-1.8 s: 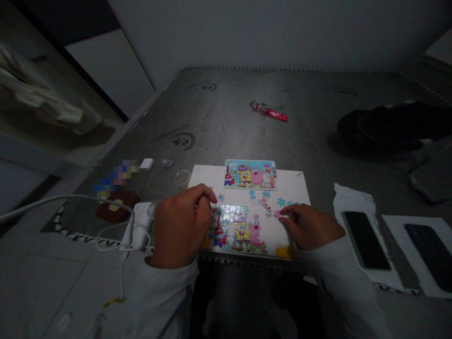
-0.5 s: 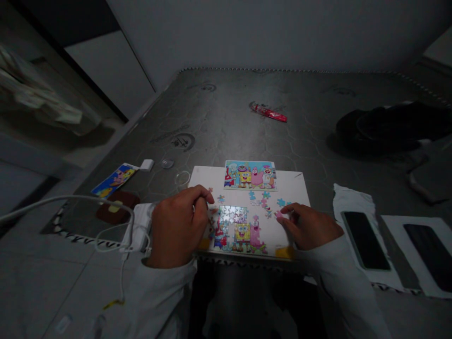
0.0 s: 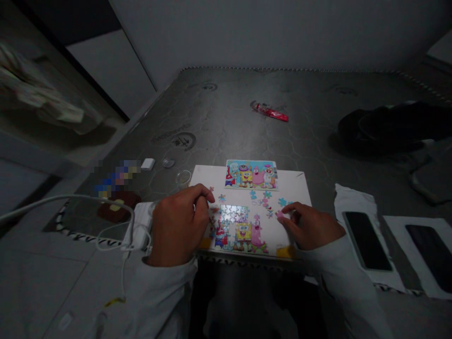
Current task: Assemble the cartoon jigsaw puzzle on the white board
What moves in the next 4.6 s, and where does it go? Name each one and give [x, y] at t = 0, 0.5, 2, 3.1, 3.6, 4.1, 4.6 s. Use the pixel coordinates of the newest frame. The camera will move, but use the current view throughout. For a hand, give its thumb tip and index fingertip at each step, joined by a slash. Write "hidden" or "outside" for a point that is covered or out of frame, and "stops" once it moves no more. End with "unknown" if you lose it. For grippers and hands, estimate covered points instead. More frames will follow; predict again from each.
left hand: [199, 200]/[209, 203] [197, 198]/[206, 202] [233, 204]/[237, 187] [246, 222]/[260, 207] [235, 212]/[242, 201] [234, 211]/[241, 201] [233, 212]/[239, 204]
right hand: [282, 216]/[284, 214] [282, 216]/[286, 214] [283, 217]/[288, 217] [304, 208]/[301, 201] [291, 211]/[291, 203] [287, 208]/[292, 201] [291, 209]/[295, 200]

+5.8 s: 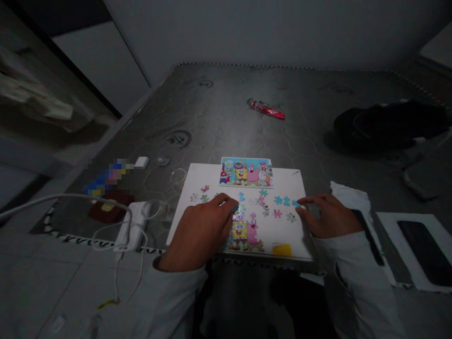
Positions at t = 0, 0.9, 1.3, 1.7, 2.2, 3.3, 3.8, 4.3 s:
blue puzzle piece: [295, 203] [291, 202] [267, 209] [262, 213] [260, 217] [251, 223] [252, 219] [241, 226]
left hand: [229, 213]/[234, 209] [227, 213]/[233, 208] [232, 215]/[235, 212] [250, 223]/[249, 213] [240, 221]/[250, 212] [247, 225]/[247, 212] [248, 229]/[244, 215] [235, 232]/[235, 223]
right hand: [299, 207]/[299, 201] [297, 205]/[295, 199] [273, 212]/[268, 204] [265, 216]/[264, 209] [261, 221]/[263, 214] [256, 220]/[261, 219] [255, 222]/[267, 222] [248, 227]/[260, 230]

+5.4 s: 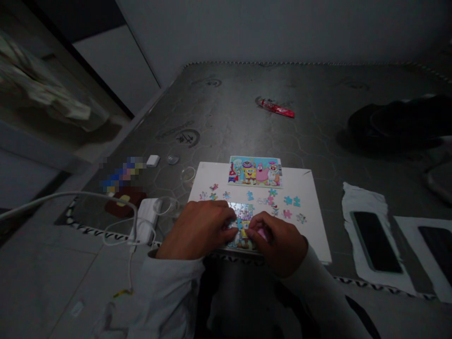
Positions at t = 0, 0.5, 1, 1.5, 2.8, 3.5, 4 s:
left hand: [231, 227]/[231, 222] [229, 234]/[233, 228] [229, 235]/[232, 228] [222, 231]/[223, 230] [193, 206]/[195, 205] [213, 200]/[212, 197] [213, 202]/[214, 191]
right hand: [251, 231]/[252, 230] [251, 231]/[252, 232] [251, 231]/[251, 232] [248, 241]/[240, 237] [253, 232]/[249, 225] [253, 231]/[250, 222] [257, 230]/[252, 222]

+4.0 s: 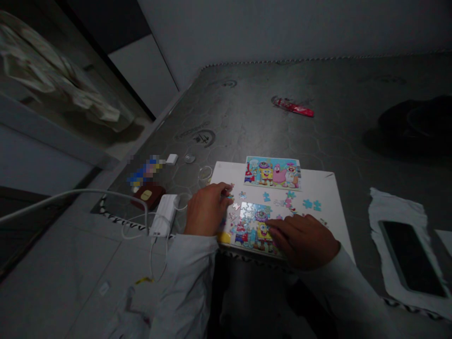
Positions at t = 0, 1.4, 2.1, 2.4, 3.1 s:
green patterned puzzle piece: [230, 196] [247, 215] [245, 216] [245, 218] [247, 222]
left hand: [229, 200]/[230, 190] [251, 223]/[247, 214] [248, 221]/[241, 218] [248, 224]/[242, 221] [236, 213]/[229, 214]
right hand: [273, 232]/[268, 224] [271, 239]/[263, 230] [272, 239]/[261, 228] [271, 241]/[258, 229] [267, 234]/[262, 226]

